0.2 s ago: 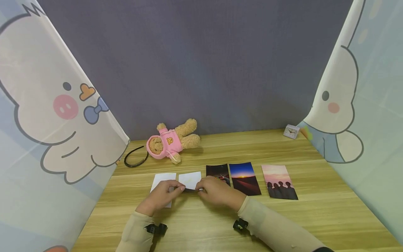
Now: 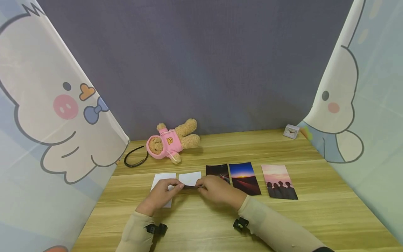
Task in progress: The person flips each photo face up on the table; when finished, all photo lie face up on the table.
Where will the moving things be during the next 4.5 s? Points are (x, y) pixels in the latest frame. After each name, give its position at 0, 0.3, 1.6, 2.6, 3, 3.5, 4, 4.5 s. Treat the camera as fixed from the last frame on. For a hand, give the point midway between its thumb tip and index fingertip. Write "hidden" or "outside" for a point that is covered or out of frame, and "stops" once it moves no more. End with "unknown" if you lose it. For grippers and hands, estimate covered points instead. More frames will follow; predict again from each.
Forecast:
ramen bowl photo: (190, 181) (190, 179) (187, 181) (187, 178) (187, 177) (187, 174) (189, 169) (190, 171)
left hand: (182, 190) (181, 187) (180, 183) (177, 184) stops
right hand: (195, 193) (195, 189) (193, 178) (197, 179) (197, 179) (198, 179) (199, 178) (199, 172)

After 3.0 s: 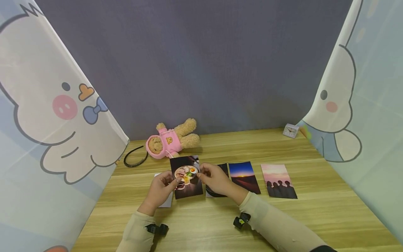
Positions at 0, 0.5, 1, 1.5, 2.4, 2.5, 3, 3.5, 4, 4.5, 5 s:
ramen bowl photo: (187, 177) (187, 174) (188, 169) (189, 171) (190, 180) (189, 181) (188, 180) (189, 176) (187, 172) (185, 177) (186, 178)
right hand: (197, 179) (198, 179) (198, 177) (199, 171) (199, 167) (199, 168) (199, 170) (202, 169) (202, 170) (198, 173) (196, 177)

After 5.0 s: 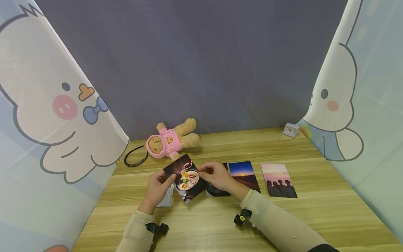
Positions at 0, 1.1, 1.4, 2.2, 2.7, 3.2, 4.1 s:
ramen bowl photo: (186, 178) (187, 169) (187, 168) (187, 168) (188, 168) (187, 169) (189, 174)

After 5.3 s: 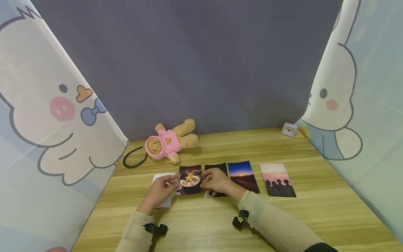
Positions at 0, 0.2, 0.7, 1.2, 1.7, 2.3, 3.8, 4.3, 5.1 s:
left hand: (177, 185) (177, 185) (177, 187) (177, 188) (177, 189) (177, 189) (147, 199) (145, 202) (148, 206)
right hand: (199, 184) (199, 185) (199, 185) (199, 186) (199, 186) (199, 186) (180, 192) (172, 195) (165, 201)

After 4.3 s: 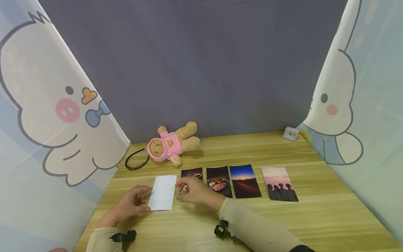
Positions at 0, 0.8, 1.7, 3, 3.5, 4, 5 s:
right hand: (174, 197) (167, 202) (166, 208) (166, 211) (166, 210) (166, 205) (166, 191)

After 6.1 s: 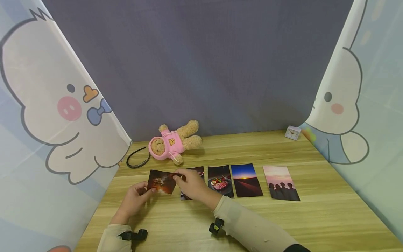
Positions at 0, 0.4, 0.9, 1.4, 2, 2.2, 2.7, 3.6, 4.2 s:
left hand: (151, 194) (151, 193) (148, 190) (147, 189) (147, 189) (147, 189) (147, 190) (146, 191) (144, 190)
right hand: (169, 178) (170, 177) (172, 175) (172, 175) (172, 176) (172, 176) (172, 176) (177, 174) (176, 175)

